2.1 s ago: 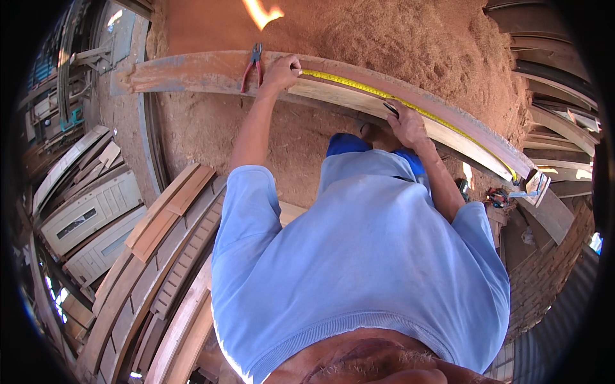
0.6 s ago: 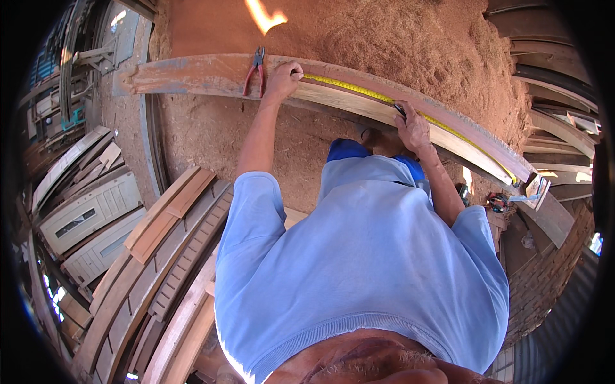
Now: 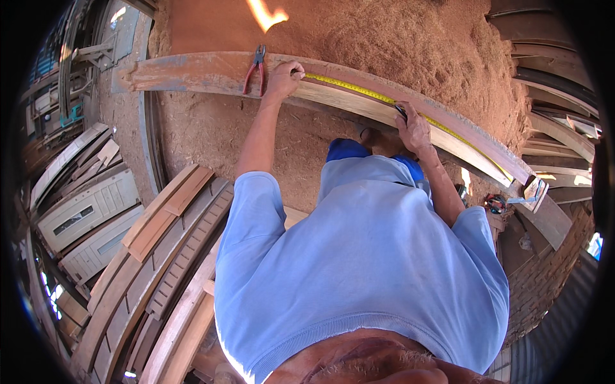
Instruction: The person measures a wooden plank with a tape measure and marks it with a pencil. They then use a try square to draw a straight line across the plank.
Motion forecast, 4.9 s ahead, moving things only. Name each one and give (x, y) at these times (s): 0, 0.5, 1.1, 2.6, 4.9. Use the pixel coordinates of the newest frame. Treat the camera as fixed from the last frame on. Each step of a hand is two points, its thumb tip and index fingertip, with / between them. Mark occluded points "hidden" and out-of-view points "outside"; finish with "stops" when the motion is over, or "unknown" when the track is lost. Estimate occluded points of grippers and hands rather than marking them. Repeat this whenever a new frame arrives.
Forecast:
yellow tape measure: (392, 101) (392, 101) (391, 103) (432, 135) (426, 117)
black pencil: (401, 112) (401, 112) (400, 113) (505, 186) (460, 130)
left hand: (301, 75)/(299, 72) (302, 74)/(299, 72) (300, 75)/(298, 72) (261, 74)/(257, 69) (298, 79)/(294, 74)
right hand: (397, 117)/(400, 103) (397, 117)/(399, 104) (397, 117)/(399, 105) (498, 185)/(505, 183) (457, 135)/(461, 129)

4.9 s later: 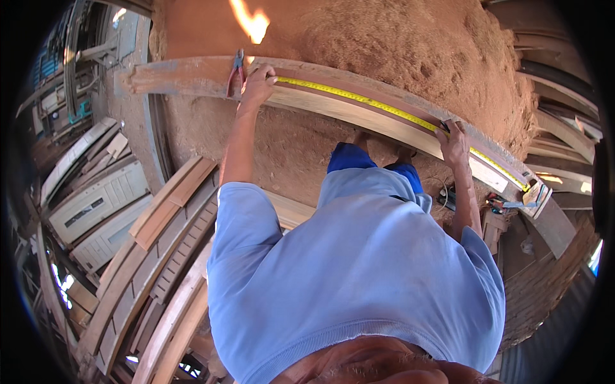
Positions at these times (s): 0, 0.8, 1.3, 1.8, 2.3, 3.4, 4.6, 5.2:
yellow tape measure: (404, 114) (385, 107) (383, 107) (382, 105) (382, 105) (382, 106) (398, 111) (401, 112)
left hand: (276, 80)/(271, 76) (277, 78)/(275, 76) (276, 78)/(274, 75) (277, 78)/(275, 75) (276, 78)/(274, 75) (277, 78)/(274, 75) (382, 103)/(384, 101) (385, 102)/(385, 98)

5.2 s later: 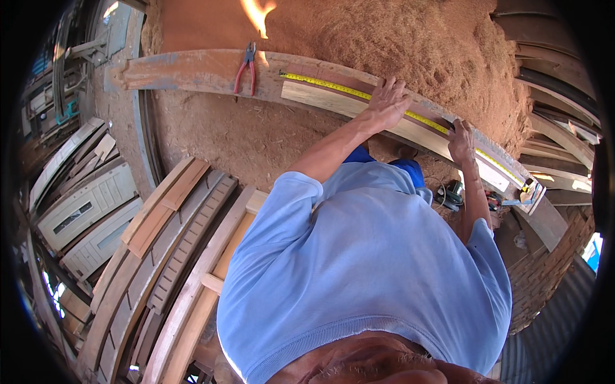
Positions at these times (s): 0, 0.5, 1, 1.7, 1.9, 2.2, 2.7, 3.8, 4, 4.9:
yellow tape measure: (418, 117) (424, 121) (450, 136) (484, 157) (448, 139) (444, 139) stops
black pencil: (450, 126) (451, 129) (514, 174) (530, 189) (519, 192) (509, 188) (506, 187) stops
left hand: (405, 106)/(404, 102) (398, 104)/(404, 97) (372, 100)/(377, 96) (366, 98)/(370, 94) stops
right hand: (451, 133)/(454, 126) (449, 136)/(450, 127) (516, 162)/(511, 155) (534, 186)/(528, 176) (517, 181)/(516, 180) (507, 180)/(506, 177) (503, 179)/(502, 174) stops

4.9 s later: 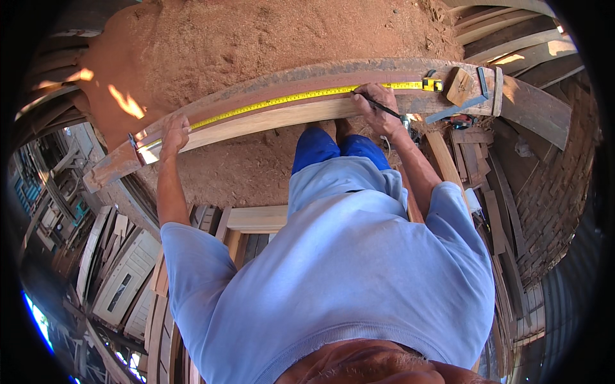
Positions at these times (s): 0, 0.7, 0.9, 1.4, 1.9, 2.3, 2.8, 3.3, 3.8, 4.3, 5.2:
yellow tape measure: (300, 96) (331, 79) (345, 81) (370, 81) (376, 85) (374, 85) (375, 86) (374, 86) (376, 86) (383, 85) (383, 85)
black pencil: (379, 106) (384, 89) (391, 84) (430, 89) (431, 91) (406, 96) (408, 96) (408, 95) (408, 95) (407, 105) (393, 108)
left hand: (185, 130)/(184, 125) (313, 83)/(312, 78) (333, 86)/(332, 78) (313, 89)/(312, 87) (324, 90)/(324, 86) (334, 90)/(333, 88) stops
right hand: (360, 96)/(360, 91) (368, 80)/(369, 65) (374, 75)/(375, 70) (416, 77)/(419, 74) (416, 79)/(420, 74) (397, 86)/(400, 78) (400, 82)/(402, 77) (401, 82)/(403, 77) (400, 82)/(402, 77) (395, 87)/(397, 72) (376, 100)/(378, 94)

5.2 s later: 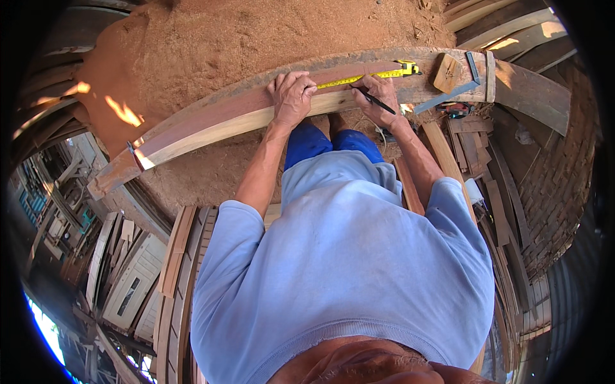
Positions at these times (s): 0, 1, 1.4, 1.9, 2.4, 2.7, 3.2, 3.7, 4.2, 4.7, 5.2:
yellow tape measure: (363, 78) (362, 78) (362, 78) (361, 77) (361, 78) (367, 77) (374, 76) (377, 76) (377, 75) (381, 74) (398, 81)
black pencil: (375, 100) (374, 100) (375, 99) (375, 99) (375, 98) (402, 88) (410, 90) (412, 92) (411, 92) (420, 85) (431, 100)
left hand: (312, 89)/(311, 87) (312, 89)/(311, 87) (312, 89)/(311, 87) (313, 89)/(312, 87) (313, 89)/(312, 87) (311, 89)/(311, 87) (323, 86)/(322, 84) (331, 85)/(330, 83) (332, 85)/(331, 83) (333, 85)/(331, 83) (354, 77)/(347, 69)
right hand: (356, 93)/(358, 87) (356, 92)/(357, 87) (356, 92)/(357, 87) (355, 92)/(358, 87) (355, 91)/(356, 86) (383, 72)/(381, 63) (400, 76)/(403, 67) (402, 78)/(406, 68) (402, 77)/(405, 67) (415, 78)/(412, 58) (423, 91)/(426, 78)

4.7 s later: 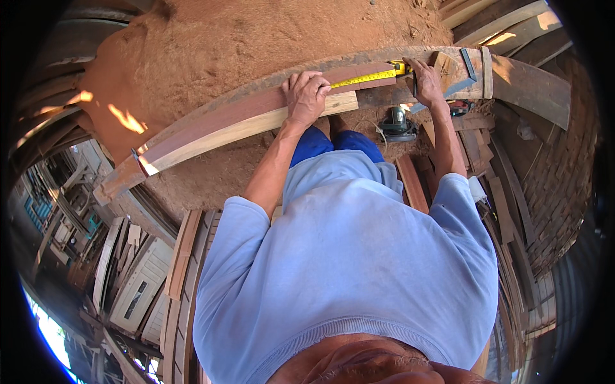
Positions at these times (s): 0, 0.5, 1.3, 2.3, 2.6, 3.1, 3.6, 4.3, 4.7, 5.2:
yellow tape measure: (375, 76) (391, 82) (419, 61) hidden hidden hidden hidden hidden hidden hidden
black pencil: (415, 84) (427, 99) hidden hidden hidden hidden hidden hidden hidden hidden
pale wooden plank: (259, 123) (259, 123) (259, 123) (242, 122) (246, 120) (245, 120) (246, 120) (248, 118) (249, 116) (235, 118)
left hand: (327, 89)/(326, 87) (346, 80)/(339, 73) (317, 124)/(296, 96) (157, 157)/(158, 155) stops
right hand: (410, 77)/(406, 58) (418, 90)/(421, 77) (422, 60)/(430, 62) unknown

